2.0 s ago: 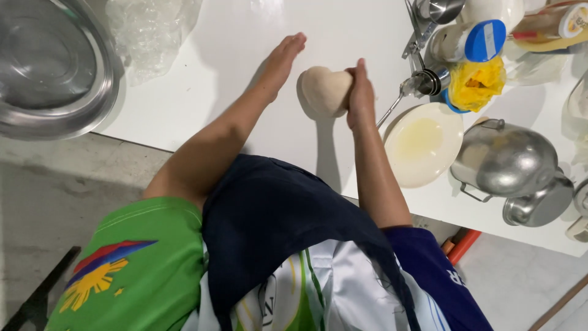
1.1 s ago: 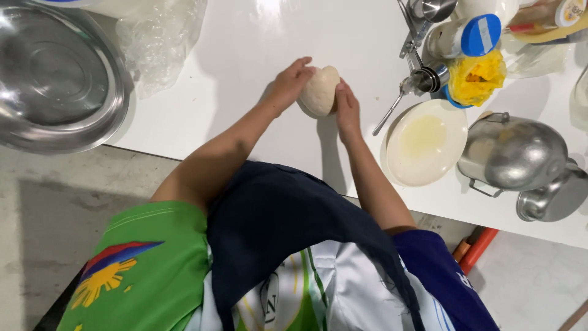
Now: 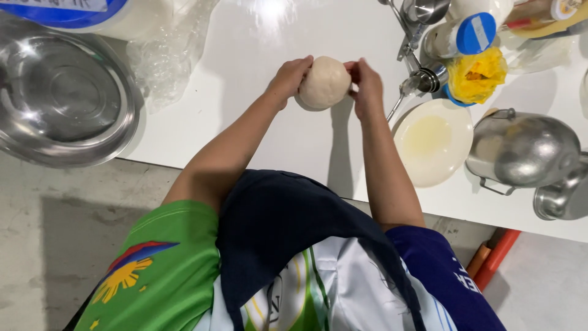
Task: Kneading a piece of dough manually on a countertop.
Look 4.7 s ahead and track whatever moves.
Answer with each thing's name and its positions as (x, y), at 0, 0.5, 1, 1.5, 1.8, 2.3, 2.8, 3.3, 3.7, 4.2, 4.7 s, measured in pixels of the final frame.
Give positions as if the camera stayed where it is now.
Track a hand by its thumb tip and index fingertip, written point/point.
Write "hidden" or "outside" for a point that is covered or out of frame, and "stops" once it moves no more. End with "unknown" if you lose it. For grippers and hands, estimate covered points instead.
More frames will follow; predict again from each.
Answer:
pale lump of dough: (324, 83) (318, 105) (319, 84) (319, 72) (316, 78) (322, 72) (323, 71) (327, 69) (323, 70) (322, 75) (327, 82)
left hand: (307, 57)/(311, 67) (315, 64)/(312, 79) (322, 34)/(318, 28) (317, 52)/(316, 39) (318, 50)/(317, 49) (322, 47)/(318, 46) (329, 34)/(323, 41) (330, 48)/(328, 43) (329, 36)/(328, 36) (323, 96)/(332, 78) (326, 73)/(339, 44)
right hand: (359, 62)/(346, 72) (337, 72)/(328, 84) (324, 44)/(325, 56) (329, 51)/(328, 42) (319, 61)/(321, 59) (341, 42)/(332, 43) (328, 53)/(328, 41) (347, 39)/(340, 42) (338, 64)/(337, 45) (334, 74)/(334, 57) (333, 76)/(334, 59)

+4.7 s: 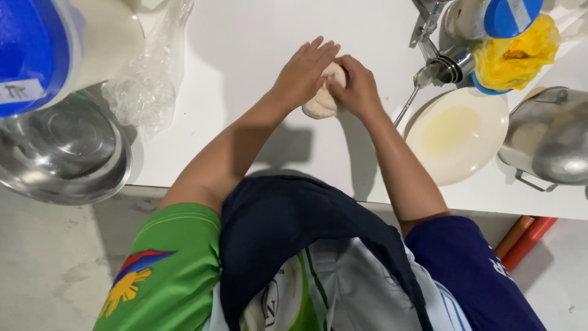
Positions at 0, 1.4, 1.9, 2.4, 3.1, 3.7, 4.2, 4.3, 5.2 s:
pale lump of dough: (325, 92) hidden (316, 104) (332, 15) (312, 123) (295, 105) (294, 89) (298, 108) (315, 31)

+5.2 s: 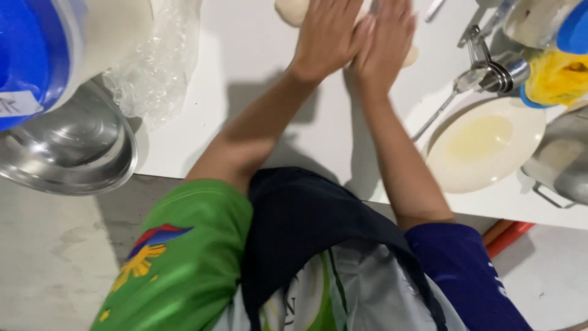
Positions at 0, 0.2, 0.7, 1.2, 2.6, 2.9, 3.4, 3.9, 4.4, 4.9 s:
pale lump of dough: (347, 33) (339, 87) (323, 131) (345, 121) (336, 118) (340, 111) (331, 134) (321, 161) (358, 97) (359, 116)
left hand: (362, 38)/(359, 7) (336, 111)/(338, 74) (287, 148)/(287, 132) (316, 122)/(302, 121) (388, 94)/(393, 64) (404, 90)/(393, 55) (367, 118)/(347, 117) (350, 173)/(360, 144) (393, 74)/(403, 40) (358, 62)/(354, 55)
right hand: (367, 33)/(381, 12) (338, 117)/(359, 91) (361, 163)/(371, 150) (382, 112)/(384, 103) (419, 158)/(411, 151) (415, 174)/(400, 165) (416, 179)/(399, 169) (407, 165)/(391, 159) (424, 122)/(419, 109) (406, 81)/(380, 80)

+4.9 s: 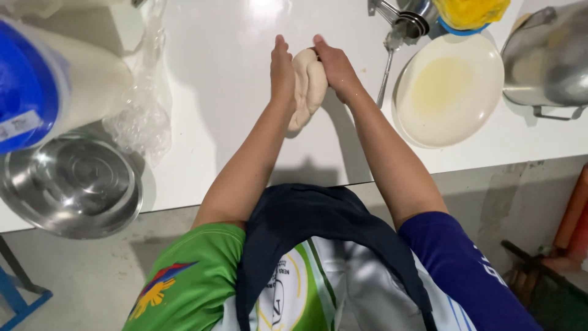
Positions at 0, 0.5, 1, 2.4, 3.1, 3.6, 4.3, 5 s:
pale lump of dough: (307, 86) (310, 86) (295, 64) outside (285, 65) (289, 20) (280, 76) (272, 52)
left hand: (280, 39)/(286, 43) (256, 73)/(272, 72) (222, 108)/(207, 90) (227, 104)/(211, 89) stops
right hand: (323, 37)/(310, 50) (299, 27)/(287, 52) (274, 22)/(275, 13) outside (305, 47)/(306, 39) (285, 49)/(299, 36) (255, 30)/(274, 43) outside

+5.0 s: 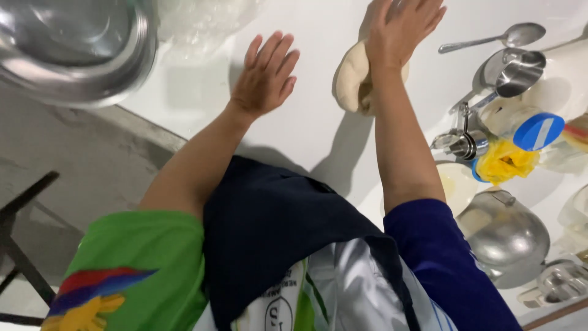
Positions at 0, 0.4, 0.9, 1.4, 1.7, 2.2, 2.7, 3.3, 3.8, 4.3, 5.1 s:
pale lump of dough: (367, 77) (357, 108) (384, 52) (359, 99) (374, 58) (373, 65) (384, 30) (356, 59) (380, 66) (377, 107) (358, 126)
left hand: (294, 78)/(295, 54) (295, 78)/(294, 49) (298, 80)/(297, 53) (292, 77)/(292, 48) (296, 77)/(295, 49) (295, 80)/(295, 51) (295, 76)/(294, 48) (297, 75)/(297, 44) (351, 65)/(358, 40) (358, 117)/(353, 104) (387, 148)/(398, 125)
right hand: (385, 0)/outside (345, 102)/(353, 86) outside (351, 90)/(354, 82) (388, 6)/(384, 14) (361, 43)/(370, 22) outside (356, 76)/(384, 36) (394, 82)/(412, 73) (424, 77)/(411, 68) (388, 197)/(401, 189)

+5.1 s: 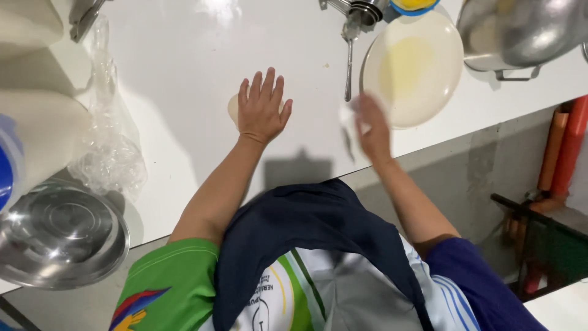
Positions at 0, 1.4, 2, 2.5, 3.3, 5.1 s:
pale lump of dough: (254, 110) (254, 125) (237, 94) (247, 103) (243, 87) (220, 60)
left hand: (290, 98)/(279, 76) (242, 97)/(251, 118) (206, 50)/(205, 48) (232, 74)/(233, 93) (213, 49)/(224, 68) (214, 16)/(204, 20)
right hand: (352, 121)/(354, 104) (257, 101)/(255, 109) (221, 51)/(228, 58) (249, 81)/(255, 86) (250, 60)/(249, 57) unknown

